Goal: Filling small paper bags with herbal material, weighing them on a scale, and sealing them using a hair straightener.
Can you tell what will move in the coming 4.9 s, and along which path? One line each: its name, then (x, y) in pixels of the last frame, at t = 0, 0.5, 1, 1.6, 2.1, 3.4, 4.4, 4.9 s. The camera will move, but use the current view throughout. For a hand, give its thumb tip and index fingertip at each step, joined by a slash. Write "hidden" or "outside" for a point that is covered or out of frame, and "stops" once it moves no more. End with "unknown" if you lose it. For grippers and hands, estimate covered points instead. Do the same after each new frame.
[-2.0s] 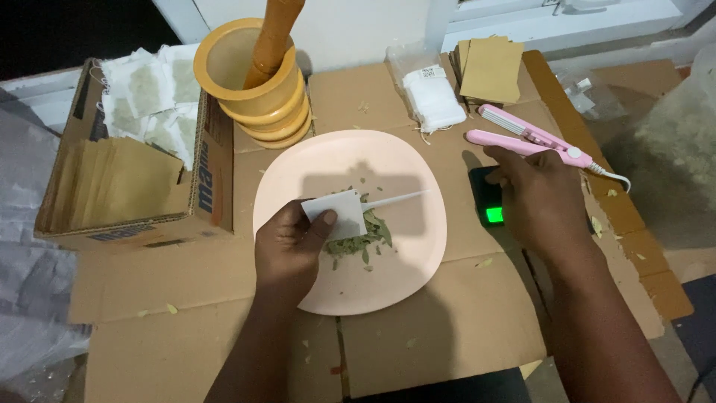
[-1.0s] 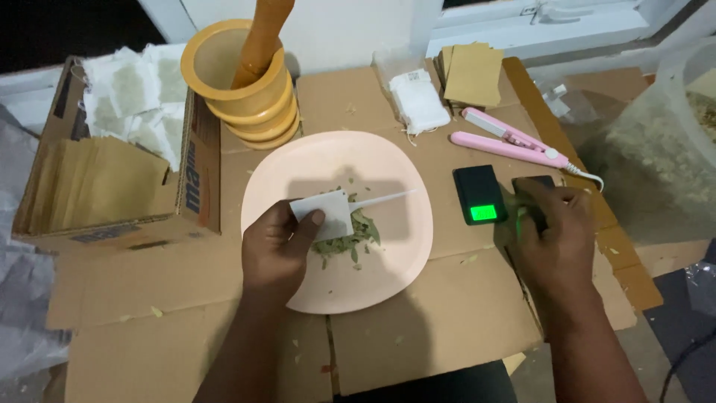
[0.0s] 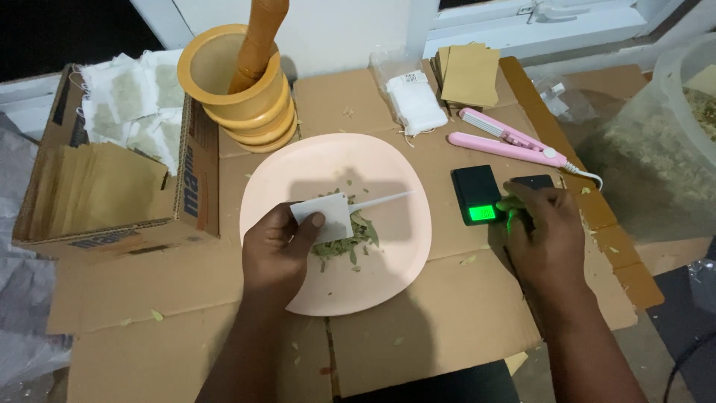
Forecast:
small white paper tea bag: (324, 218) (327, 218) (323, 219) (333, 221) (352, 222) (353, 217) (491, 167) (483, 172)
left hand: (316, 217)/(310, 233) (308, 221)/(311, 216) (313, 217)/(313, 214) (322, 216)/(324, 210) (328, 222)/(330, 217) (330, 227)/(328, 218) (305, 219)/(302, 203) (304, 218)/(302, 201)
right hand: (519, 219)/(510, 184) (520, 199)/(513, 178) (341, 207)/(332, 171) (354, 206)/(346, 181) (368, 212)/(364, 189) (373, 211)/(370, 184) (516, 156)/(526, 124) (500, 166)/(508, 132)

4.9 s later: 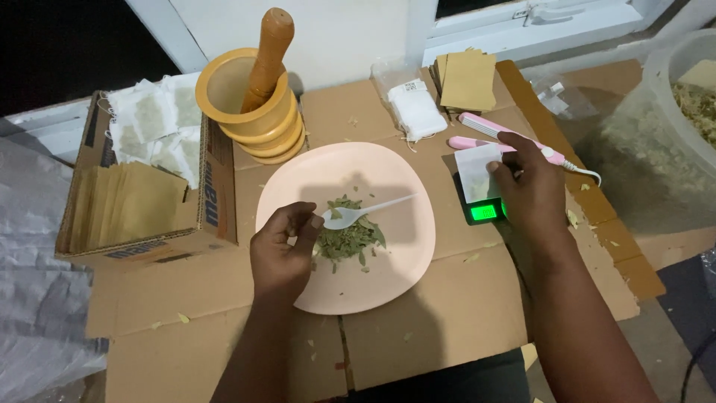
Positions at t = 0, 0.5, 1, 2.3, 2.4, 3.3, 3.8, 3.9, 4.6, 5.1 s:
right hand: (496, 166)/(502, 134) (495, 172)/(501, 140) (501, 168)/(501, 140) (537, 160)/(536, 140) stops

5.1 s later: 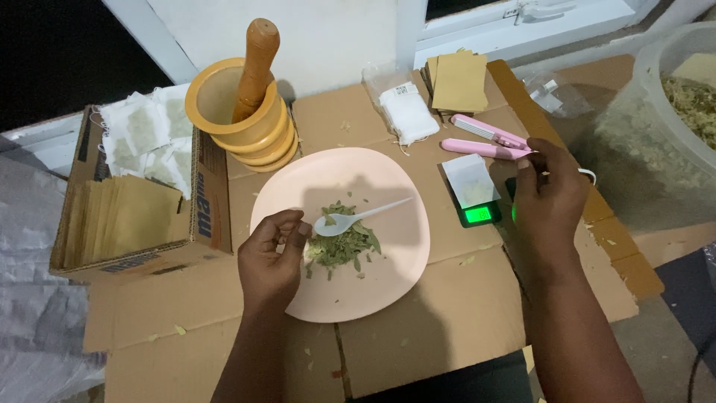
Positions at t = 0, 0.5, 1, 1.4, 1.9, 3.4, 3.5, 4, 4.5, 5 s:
small white paper tea bag: (470, 180) (470, 180) (470, 180) (470, 180) (470, 181) (319, 218) (320, 222) (322, 223) (326, 223) (303, 220)
left hand: (303, 226)/(302, 214) (305, 225)/(302, 213) (304, 225)/(302, 214) (305, 227)/(304, 214) (302, 227)/(300, 214) (309, 226)/(304, 210) (312, 225)/(309, 216) (306, 219)/(308, 212) (319, 224)/(316, 215) (290, 222)/(289, 220)
right hand: (526, 162)/(528, 140) (527, 162)/(527, 142) (526, 161)/(527, 139) (515, 164)/(519, 142) (489, 156)/(491, 138) (335, 205)/(328, 192) (336, 209)/(331, 191) (337, 218)/(330, 195) (340, 218)/(332, 196) (439, 142)/(449, 122)

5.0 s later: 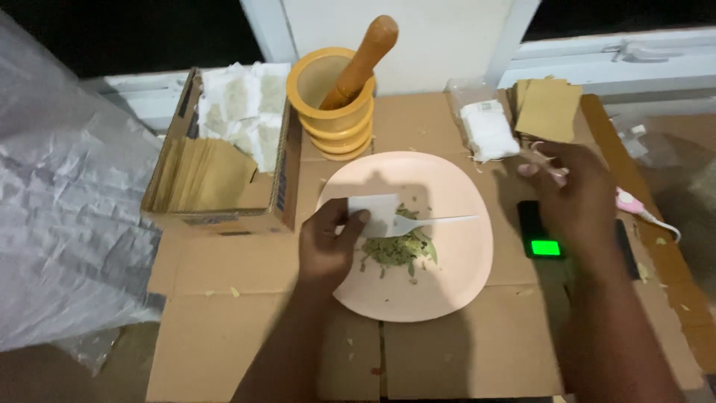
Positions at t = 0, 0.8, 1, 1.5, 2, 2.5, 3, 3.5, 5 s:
small white paper tea bag: (374, 215) (377, 226) (384, 228) (390, 234) (397, 239) (397, 240) (396, 241) (397, 243) (399, 237)
pink hair straightener: (582, 185) (585, 164) (539, 166) (428, 216) stops
left hand: (363, 215)/(360, 213) (367, 221)/(368, 217) (374, 224)/(375, 219) (380, 223)/(386, 219) (383, 225)/(389, 217) stops
right hand: (524, 165)/(537, 147) (589, 188)/(590, 181) (554, 209)/(552, 155) (445, 240)/(435, 198) (439, 240)/(433, 204) stops

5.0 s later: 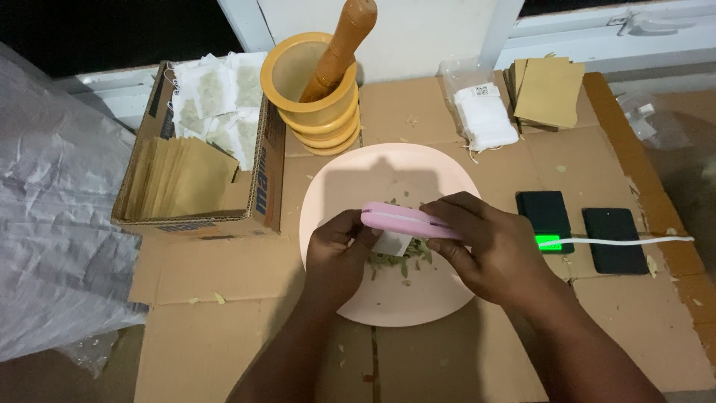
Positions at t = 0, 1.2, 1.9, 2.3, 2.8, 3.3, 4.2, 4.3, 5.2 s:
small white paper tea bag: (390, 238) (390, 243) (393, 239) (397, 237) (392, 241) (395, 243) (399, 246) stops
left hand: (376, 223)/(383, 220) (380, 226)/(382, 222) (376, 227)/(381, 217) (383, 235)/(373, 203) (385, 239)/(375, 206) (383, 240)/(376, 213) (390, 239)/(392, 225) (393, 234)/(396, 226) (393, 236)/(396, 232)
right hand: (432, 242)/(428, 207) (429, 234)/(425, 212) (431, 235)/(428, 212) (433, 236)/(430, 211) (427, 242)/(425, 218) (417, 244)/(417, 215) (417, 241)/(420, 218) (418, 239)/(419, 217) (421, 236)/(423, 214)

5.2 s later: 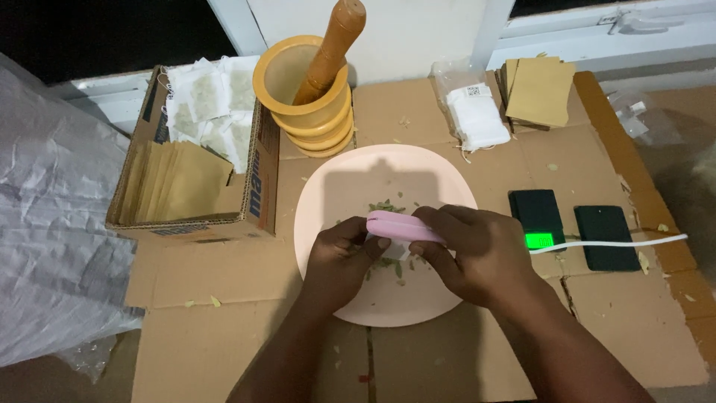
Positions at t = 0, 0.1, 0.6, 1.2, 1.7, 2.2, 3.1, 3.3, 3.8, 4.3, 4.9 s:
small white paper tea bag: (395, 247) (396, 247) (394, 248) (396, 248) (395, 248) (395, 247) (386, 237) (376, 235) (345, 302) (353, 330) (351, 322)
pink hair straightener: (411, 227) (412, 227) (412, 228) (414, 227) (415, 227) (415, 228) (544, 150) (552, 158) (557, 160) (570, 185) (570, 185)
left hand: (386, 236)/(389, 232) (384, 236)/(387, 234) (383, 235)/(388, 233) (389, 232)/(394, 230) (385, 237)/(389, 230) (384, 236)/(389, 227) (373, 233)/(377, 229) (364, 231)/(367, 229) (333, 305)/(338, 292) (341, 329)/(345, 317) (333, 327)/(329, 305)
right hand: (413, 236)/(415, 214) (413, 236)/(412, 216) (414, 236)/(415, 216) (413, 236)/(418, 215) (415, 238)/(420, 216) (417, 240)/(419, 216) (555, 165)/(539, 133) (547, 174)/(550, 144) (529, 172)/(559, 153) (370, 320)/(352, 295) (365, 311)/(348, 287)

